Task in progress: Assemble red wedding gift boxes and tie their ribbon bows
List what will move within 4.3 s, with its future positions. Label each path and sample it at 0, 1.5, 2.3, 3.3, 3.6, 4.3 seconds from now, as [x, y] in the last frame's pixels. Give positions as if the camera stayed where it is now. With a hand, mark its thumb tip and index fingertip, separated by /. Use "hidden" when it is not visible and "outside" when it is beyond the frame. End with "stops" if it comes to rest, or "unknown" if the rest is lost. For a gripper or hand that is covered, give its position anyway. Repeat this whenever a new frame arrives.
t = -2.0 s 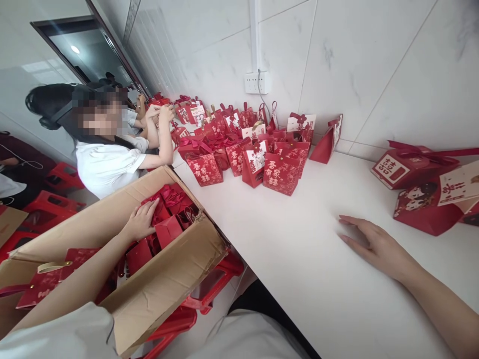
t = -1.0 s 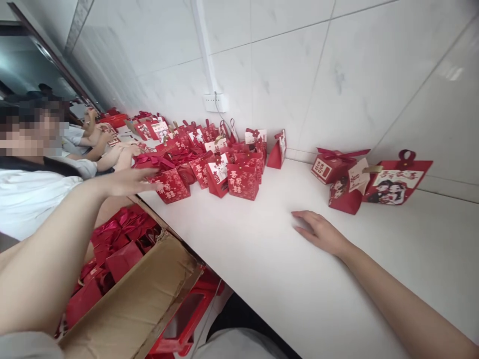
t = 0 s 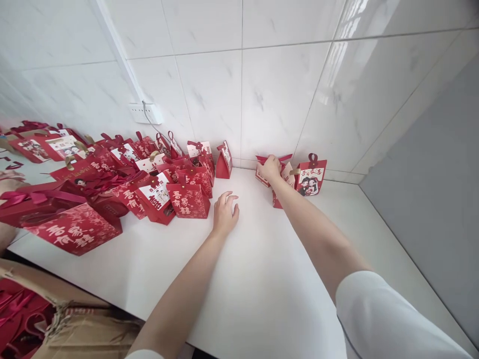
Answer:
red double-happiness gift box with ribbon bow: [268, 172] [255, 225] [243, 220] [243, 217] [246, 218] [245, 221]
left hand: [235, 206]/[238, 198] [237, 203]/[235, 201] [233, 200]/[230, 203] [231, 200]/[228, 202] [230, 200]/[229, 203] [243, 208]/[241, 207]
right hand: [258, 163]/[267, 157] [268, 198]/[269, 203] [260, 206]/[263, 206] [256, 201]/[260, 205] [258, 202]/[263, 206] [251, 209]/[244, 202]

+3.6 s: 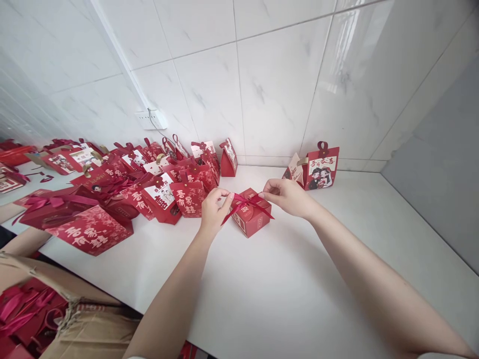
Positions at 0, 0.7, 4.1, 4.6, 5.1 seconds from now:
left hand: [232, 195]/[232, 198] [247, 203]/[246, 201] [250, 204]/[248, 204] [247, 200]/[248, 203] [229, 190]/[234, 192]
right hand: [262, 195]/[267, 199] [255, 203]/[247, 197] unknown

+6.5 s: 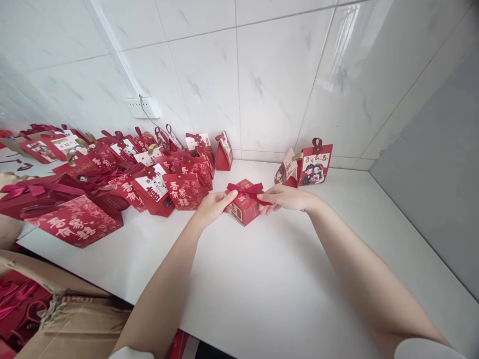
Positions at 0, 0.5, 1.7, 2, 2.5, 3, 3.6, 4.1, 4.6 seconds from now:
red double-happiness gift box with ribbon bow: [245, 202] [245, 202] [246, 200] [246, 200] [246, 200] [246, 200] [244, 190] [241, 188] [238, 186]
left hand: [235, 192]/[233, 208] [234, 203]/[235, 208] [233, 199]/[232, 204] [233, 204]/[232, 207] [236, 209]/[234, 213] [237, 220]/[229, 208] [231, 189]/[231, 188] unknown
right hand: [254, 199]/[261, 212] [258, 200]/[263, 209] [267, 194]/[271, 205] [264, 197]/[269, 206] [268, 202]/[269, 208] [270, 206]/[269, 196] [272, 181]/[275, 185] unknown

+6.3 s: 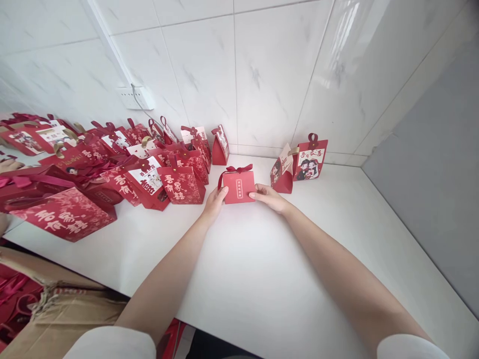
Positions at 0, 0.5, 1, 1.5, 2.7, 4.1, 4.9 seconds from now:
red double-happiness gift box with ribbon bow: [239, 185] [244, 173] [242, 178] [237, 173] [241, 173] [235, 181] [243, 186]
left hand: [227, 187]/[232, 184] [246, 199]/[236, 188] [235, 191]/[231, 182] [230, 187]/[226, 173] [222, 183]/[227, 174] [218, 181]/[225, 174] [232, 188]/[234, 178]

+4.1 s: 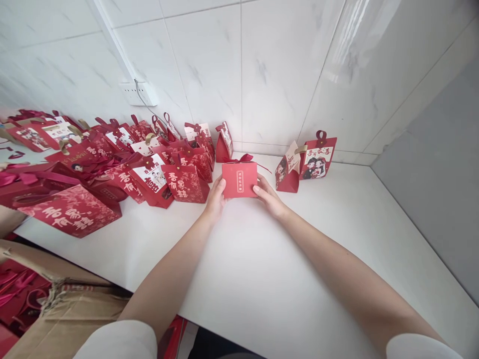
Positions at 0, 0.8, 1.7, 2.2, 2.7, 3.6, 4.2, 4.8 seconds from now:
red double-happiness gift box with ribbon bow: [239, 179] [248, 184] [246, 172] [235, 178] [233, 176] [247, 181] [252, 179] [252, 179]
left hand: [222, 179]/[230, 172] [237, 187]/[238, 176] [234, 185]/[234, 172] [239, 193]/[229, 174] [219, 179]/[224, 175] [232, 185]/[235, 174] [239, 189]/[241, 175] [239, 189]/[241, 177]
right hand: [253, 186]/[250, 171] [267, 169]/[254, 192] [258, 181]/[256, 167] [251, 189]/[250, 182] [240, 209]/[233, 192] [262, 181]/[260, 171] [268, 179]/[266, 170] [266, 180]/[267, 168]

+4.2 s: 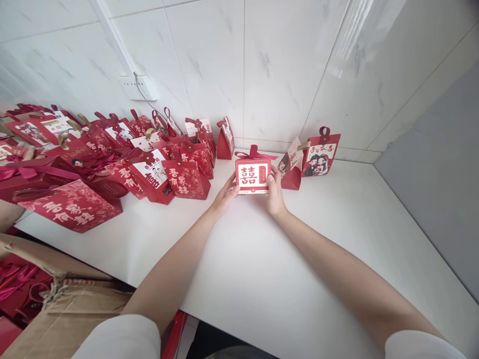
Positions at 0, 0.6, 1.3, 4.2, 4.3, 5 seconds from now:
red double-happiness gift box with ribbon bow: [253, 176] [253, 175] outside stops
left hand: [240, 186]/[242, 172] [240, 186]/[242, 173] [198, 164]/[224, 169] outside unknown
right hand: [270, 175]/[268, 166] [268, 177]/[269, 165] [264, 185]/[257, 174] [255, 195]/[254, 194] [255, 194]/[254, 193] [296, 164]/[294, 163]

